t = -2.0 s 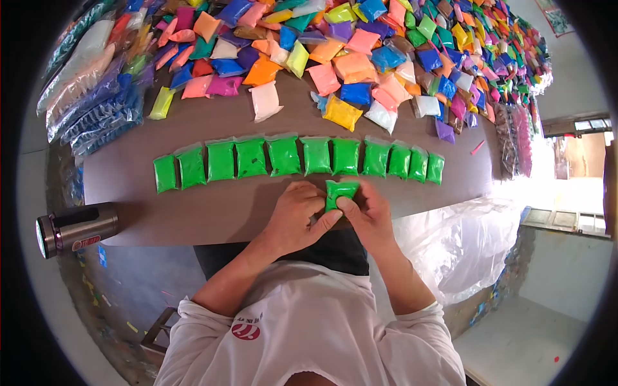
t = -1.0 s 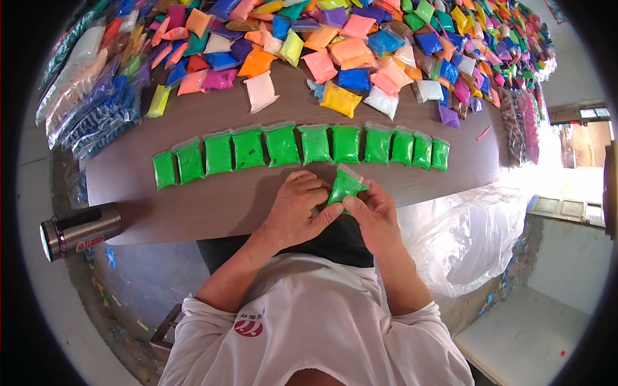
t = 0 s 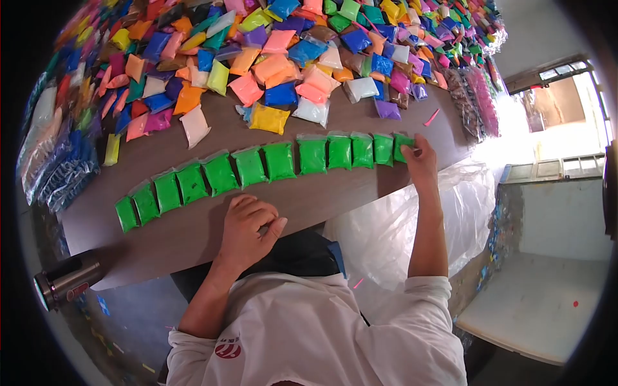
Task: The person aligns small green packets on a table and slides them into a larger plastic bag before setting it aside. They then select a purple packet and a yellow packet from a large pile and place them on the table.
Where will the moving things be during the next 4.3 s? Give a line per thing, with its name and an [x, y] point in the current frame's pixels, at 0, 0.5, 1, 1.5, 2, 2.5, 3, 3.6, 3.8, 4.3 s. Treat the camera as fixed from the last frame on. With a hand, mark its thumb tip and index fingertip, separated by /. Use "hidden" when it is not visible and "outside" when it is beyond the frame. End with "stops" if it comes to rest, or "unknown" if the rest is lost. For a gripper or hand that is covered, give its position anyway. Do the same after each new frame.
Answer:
right hand: [403, 147]/[413, 136] [380, 149]/[385, 129] [341, 151]/[341, 126] [290, 175]/[284, 147] [233, 189]/[220, 157] [203, 189]/[188, 161] [166, 215]/[144, 184] [140, 205]/[123, 180] [370, 150]/[376, 124] [435, 230]/[441, 223]

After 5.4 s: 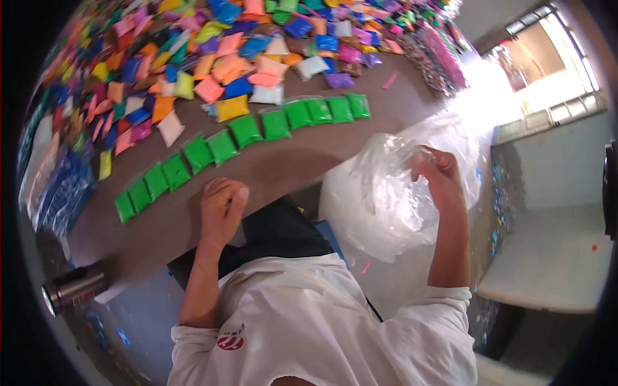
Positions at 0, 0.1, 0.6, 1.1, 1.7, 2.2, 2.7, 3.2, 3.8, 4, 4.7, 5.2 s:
long clear plastic bag: [394, 169] [337, 163] [256, 191] [253, 190] [234, 214] [226, 202] [229, 212] [216, 206] [207, 217] [204, 213] [218, 203] [223, 198]
left hand: [245, 191]/[242, 198] [239, 193]/[240, 199] [234, 195]/[237, 190] [230, 194]/[239, 193] [193, 217]/[217, 225] [195, 229]/[218, 216] [200, 220]/[210, 206] [174, 232]/[187, 225] [185, 236]/[196, 230] [177, 241]/[191, 233] [195, 246]/[203, 239] [211, 239]/[209, 229]
right hand: [413, 159]/[406, 158] [364, 159]/[358, 156] [287, 185]/[257, 164] [278, 195]/[258, 182] [256, 197]/[255, 196] [252, 177]/[247, 177] [253, 189]/[245, 193] [270, 168]/[260, 166] [238, 214]/[236, 194] [256, 195]/[255, 188] [289, 167]/[267, 134] [232, 200]/[244, 177]

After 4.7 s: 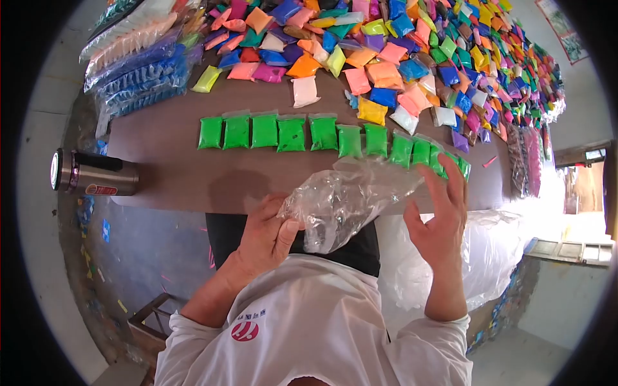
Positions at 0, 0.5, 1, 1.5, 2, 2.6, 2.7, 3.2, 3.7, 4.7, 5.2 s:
long clear plastic bag: [346, 198] [358, 197] [367, 168] [305, 178] [317, 199] [322, 188] [320, 186] [324, 181] [325, 184] [333, 196] [329, 192]
left hand: [300, 225]/[303, 219] [317, 226]/[317, 214] [287, 221]/[318, 224] [334, 223]/[333, 194] [307, 212]/[314, 206] [322, 206]/[326, 220] [325, 208]/[326, 222] [294, 204]/[303, 218] [254, 182]/[252, 184] [270, 178]/[272, 173] [271, 174]/[274, 171]
right hand: [422, 203]/[429, 169] [375, 207]/[388, 191] [382, 204]/[385, 187] [345, 222]/[336, 179] [380, 198]/[359, 187] [360, 259]/[372, 226] [342, 264]/[349, 231] [373, 217]/[372, 211] [376, 218]/[373, 215] [385, 220]/[381, 205] [343, 233]/[340, 201]

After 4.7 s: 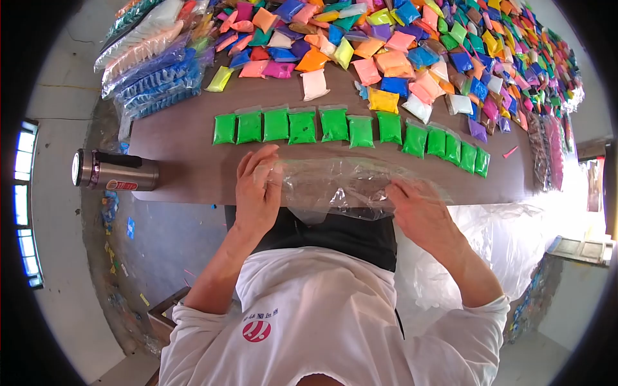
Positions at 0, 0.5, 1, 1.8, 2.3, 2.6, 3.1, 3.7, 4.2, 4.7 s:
small green packet: [468, 157] [468, 157] [468, 157] [468, 157] [468, 157] [468, 157] [468, 157] [468, 157] [465, 158] [474, 171]
long clear plastic bag: [343, 186] [338, 182] [334, 177] [335, 179] [328, 182] [338, 190] [352, 178] stops
left hand: [279, 169]/[281, 164] [279, 164]/[283, 163] [272, 166]/[276, 165] [270, 169]/[277, 163] [270, 178]/[277, 173] [268, 173]/[277, 173] stops
right hand: [397, 211]/[393, 196] [354, 224]/[351, 192] [345, 211]/[333, 196] [365, 243]/[374, 193] [322, 232]/[331, 186] [397, 304]/[372, 271] [486, 159]/[491, 161] [491, 162]/[491, 165] [472, 154]/[475, 153] [487, 161]/[490, 158]

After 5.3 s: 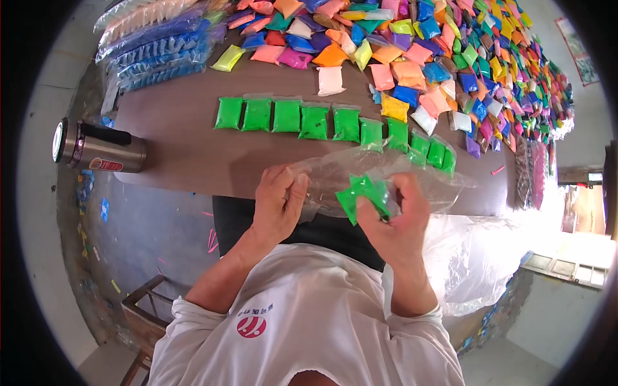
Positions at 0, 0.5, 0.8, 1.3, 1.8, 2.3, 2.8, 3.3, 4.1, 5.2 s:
small green packet: [369, 196] [353, 197] [352, 185] [334, 191] [335, 191] [331, 188] [321, 187] stops
small green packet: [351, 205] [339, 208] [341, 195] [328, 192] [327, 190] [324, 187] [314, 186] [312, 182] stops
small green packet: [448, 161] [448, 161] [448, 161] [448, 161] [448, 161] [448, 161] [448, 161] [448, 161] [448, 161] [437, 152]
long clear plastic bag: [377, 180] [372, 179] [374, 179] [375, 181] [369, 184] [360, 189] [354, 187] [354, 183] [360, 204] [351, 203]
right hand: [363, 198]/[387, 190] [346, 201]/[364, 191] [347, 188]/[366, 181] [327, 205]/[343, 182] [323, 198]/[336, 171] [324, 210]/[331, 176] [320, 206]/[323, 176] [318, 206]/[323, 172] [482, 207]/[473, 202] [436, 146]/[441, 139]

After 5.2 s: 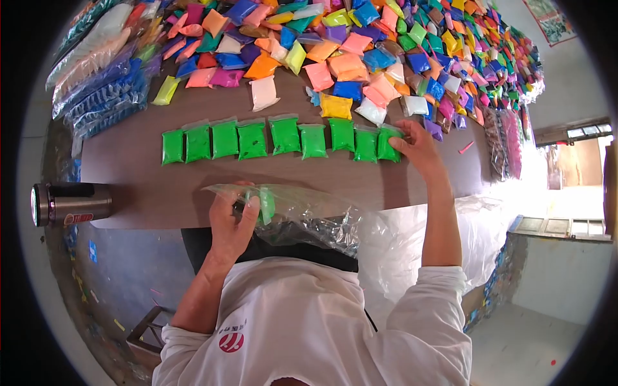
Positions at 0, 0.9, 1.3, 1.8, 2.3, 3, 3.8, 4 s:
small green packet: [391, 143] [315, 265] [302, 197] [291, 209] [296, 230] stops
small green packet: [386, 149] [295, 288] [285, 199] [275, 204] [280, 204] stops
small green packet: [365, 144] [365, 144] [365, 144] [365, 144] [365, 144] [373, 152] [347, 137] [370, 130]
small green packet: [342, 134] [342, 134] [342, 134] [342, 134] [342, 134] [342, 134] [340, 144] [361, 143]
long clear plastic bag: [299, 216] [303, 209] [309, 189] [299, 196] [301, 201] [304, 212] stops
right hand: [388, 138]/[394, 128] [303, 287]/[296, 249] [283, 206]/[301, 171] [284, 227]/[293, 186] [410, 173]/[404, 163] [368, 154]/[376, 136] [340, 148]/[348, 122] [362, 146]/[374, 121]

